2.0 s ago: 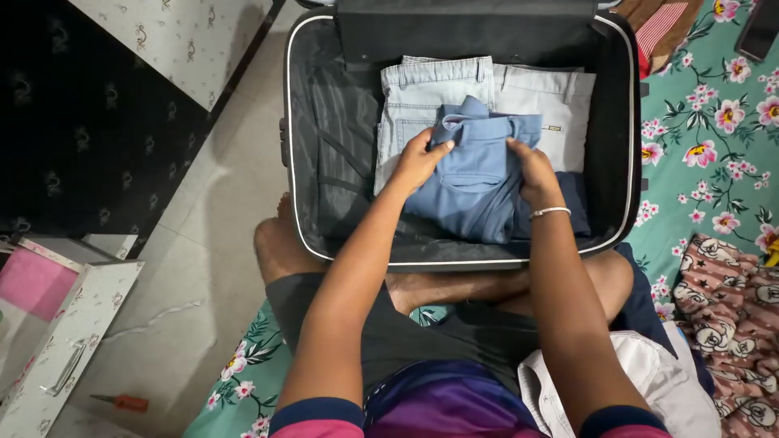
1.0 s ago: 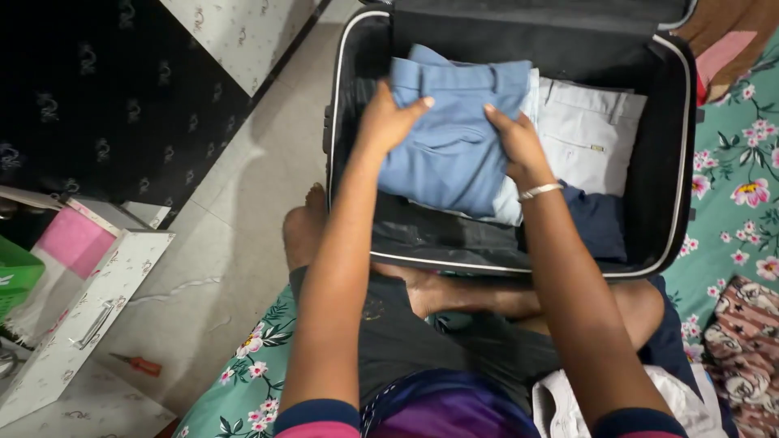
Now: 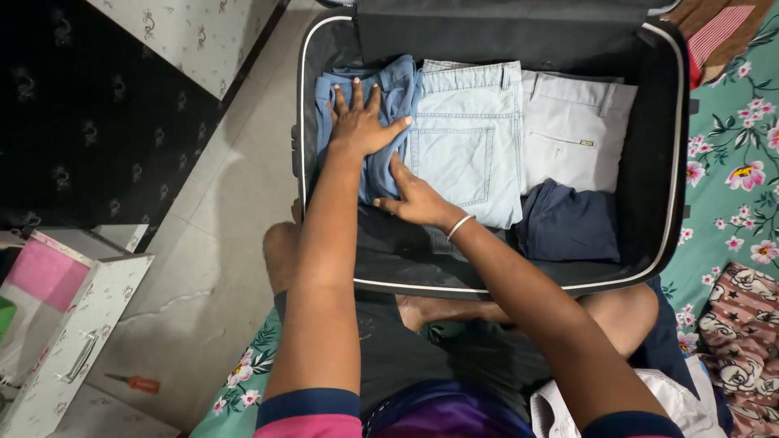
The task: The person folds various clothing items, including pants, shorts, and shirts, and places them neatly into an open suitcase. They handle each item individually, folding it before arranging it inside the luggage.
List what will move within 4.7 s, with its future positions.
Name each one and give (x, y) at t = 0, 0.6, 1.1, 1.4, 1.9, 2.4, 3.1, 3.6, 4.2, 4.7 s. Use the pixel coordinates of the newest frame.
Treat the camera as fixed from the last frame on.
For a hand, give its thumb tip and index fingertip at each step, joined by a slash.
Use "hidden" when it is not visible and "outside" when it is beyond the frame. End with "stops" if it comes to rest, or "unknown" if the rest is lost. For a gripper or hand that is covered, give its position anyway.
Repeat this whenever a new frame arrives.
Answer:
left hand: (410, 122)/(374, 84) (399, 133)/(374, 90) (401, 134)/(375, 89) (408, 125)/(381, 94) (416, 128)/(391, 88) (393, 108)/(380, 84) (388, 122)/(374, 93) (413, 144)/(399, 107) (427, 181)/(401, 125) (420, 192)/(402, 141)
right hand: (381, 203)/(395, 151) (398, 221)/(409, 152) (429, 213)/(429, 167) (447, 196)/(435, 170) (435, 245)/(430, 190) (426, 217)/(428, 172) (433, 213)/(416, 191) (458, 260)/(458, 229) (475, 273)/(487, 265) (574, 314)/(583, 298)

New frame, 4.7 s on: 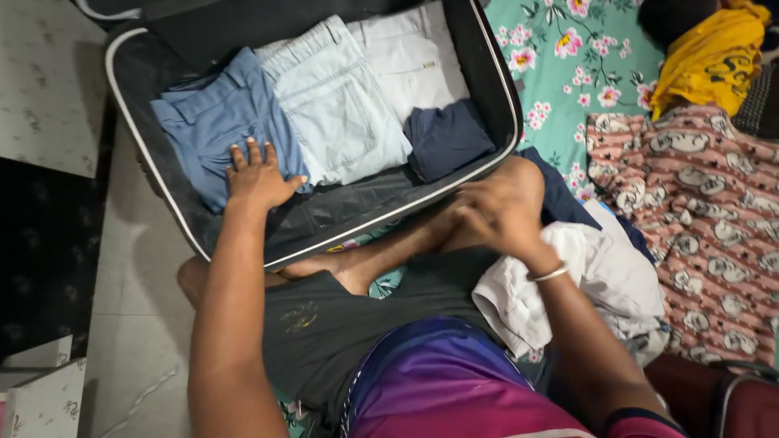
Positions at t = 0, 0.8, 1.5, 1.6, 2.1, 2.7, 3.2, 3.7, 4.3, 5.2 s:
navy boxer briefs with lettered waistband: (557, 195) (560, 192) (608, 129) (516, 151) (338, 131) (320, 160) (320, 160) (356, 107) (346, 123) (356, 151)
left hand: (304, 179)/(266, 143) (304, 179)/(265, 142) (310, 149)/(287, 126) (333, 153)/(314, 121) (310, 142)/(314, 138) (313, 148)/(321, 155) (298, 144)/(274, 137) (285, 148)/(266, 141) (336, 166)/(317, 153) (325, 174)/(329, 160)
right hand: (460, 212)/(461, 196) (563, 221)/(596, 194) (688, 155)/(650, 126) (590, 142)/(557, 130) (387, 76)/(367, 109) (365, 142)/(355, 140) (359, 139)/(361, 137) (350, 110)/(358, 107) (342, 184)/(334, 169) (360, 133)/(370, 86)

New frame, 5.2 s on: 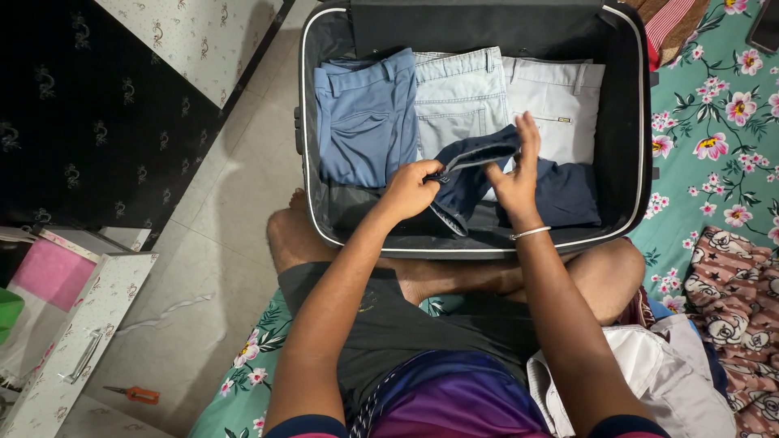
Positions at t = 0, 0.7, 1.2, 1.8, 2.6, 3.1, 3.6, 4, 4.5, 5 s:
navy boxer briefs with lettered waistband: (469, 174) (463, 160) (442, 171) (485, 152) (450, 133) (452, 132) (455, 128) stops
left hand: (435, 183)/(444, 172) (443, 177)/(448, 164) (394, 139)/(398, 136) (412, 120)/(412, 129) (395, 167)/(376, 156) (390, 167)/(379, 164) (399, 151)/(399, 119) (396, 157)/(415, 150) (409, 167)/(426, 144) (404, 139)/(413, 133)
right hand: (483, 160)/(515, 122) (467, 178)/(472, 166) (506, 152)/(508, 151) (586, 115)/(588, 108) (466, 193)/(481, 190) (457, 226)/(479, 217) (434, 221)/(456, 205) (431, 215)/(453, 203) (431, 200)/(454, 197) (479, 189)/(477, 180)

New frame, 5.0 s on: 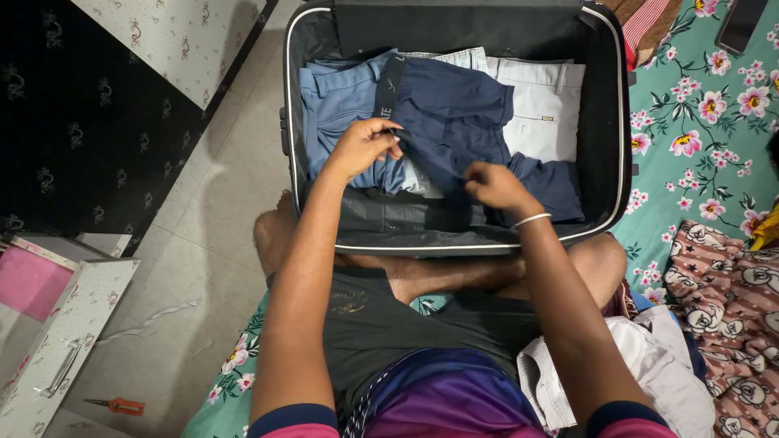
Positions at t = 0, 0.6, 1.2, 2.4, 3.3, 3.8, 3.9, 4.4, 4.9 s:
navy boxer briefs with lettered waistband: (447, 125) (450, 132) (448, 130) (448, 121) (470, 124) (441, 155) (438, 152) (447, 148) (447, 152)
left hand: (394, 139)/(402, 132) (389, 156)/(391, 150) (389, 140)/(376, 146) (393, 88)/(384, 89) (396, 119)/(396, 112) (381, 133)/(376, 135) (380, 134)/(374, 138) (393, 141)/(384, 141) (397, 155)/(383, 149)
right hand: (470, 186)/(468, 177) (489, 220)/(487, 214) (514, 157)/(513, 154) (486, 74)/(493, 70) (540, 110)/(547, 110) (490, 134)/(496, 136) (483, 145)/(496, 145) (501, 127)/(509, 124) (495, 139)/(508, 136)

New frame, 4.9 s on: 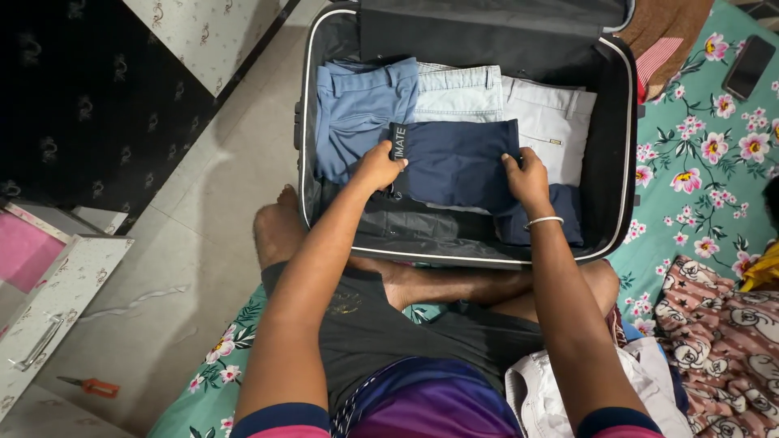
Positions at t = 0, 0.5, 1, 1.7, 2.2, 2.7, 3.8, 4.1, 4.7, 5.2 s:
navy boxer briefs with lettered waistband: (454, 164) (432, 167) (434, 161) (442, 202) (451, 205) (454, 205) (459, 207) (455, 206) (464, 209) (504, 204)
left hand: (405, 161)/(391, 154) (412, 161)/(399, 156) (423, 174)/(433, 162) (415, 139)/(413, 140) (420, 150)/(412, 150) (423, 156)/(416, 153) (426, 179)/(418, 175) (427, 180)/(418, 177) (427, 180)/(418, 175) (422, 182)/(411, 175)
right hand: (503, 156)/(515, 156) (446, 154)/(456, 142) (431, 162)/(445, 151) (472, 222)/(470, 207) (473, 212)/(477, 183) (489, 204)/(489, 190) (485, 222)/(475, 187) (481, 226)/(483, 214) (491, 220)/(491, 216) (641, 289)/(645, 282)

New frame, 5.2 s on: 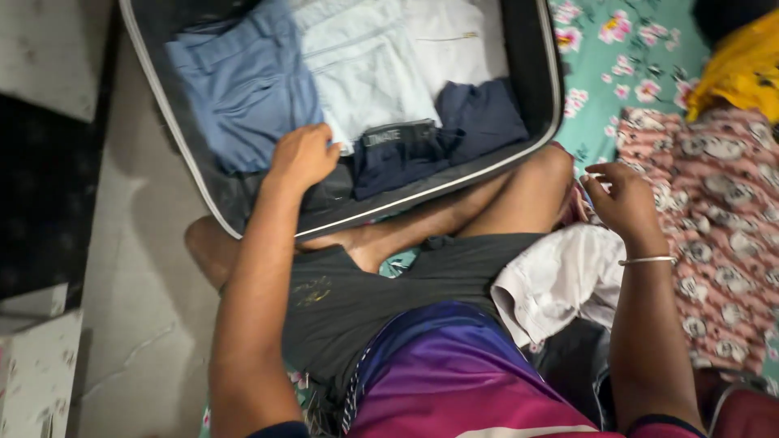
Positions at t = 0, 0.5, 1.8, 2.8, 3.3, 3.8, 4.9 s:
maroon underwear: (575, 201) (572, 202) (557, 121) (350, 157) (374, 172) (376, 188) (421, 173)
left hand: (339, 147)/(326, 142) (340, 147)/(330, 139) (409, 187)/(410, 121) (363, 155)/(398, 165) (407, 177)/(410, 167) (401, 170)/(406, 167) (356, 175)/(348, 167)
right hand: (586, 179)/(590, 170) (571, 225)/(583, 221) (700, 130)/(655, 105) (427, 165)/(422, 131) (412, 178)/(417, 147) (405, 191)/(404, 175) (490, 133)/(482, 139)

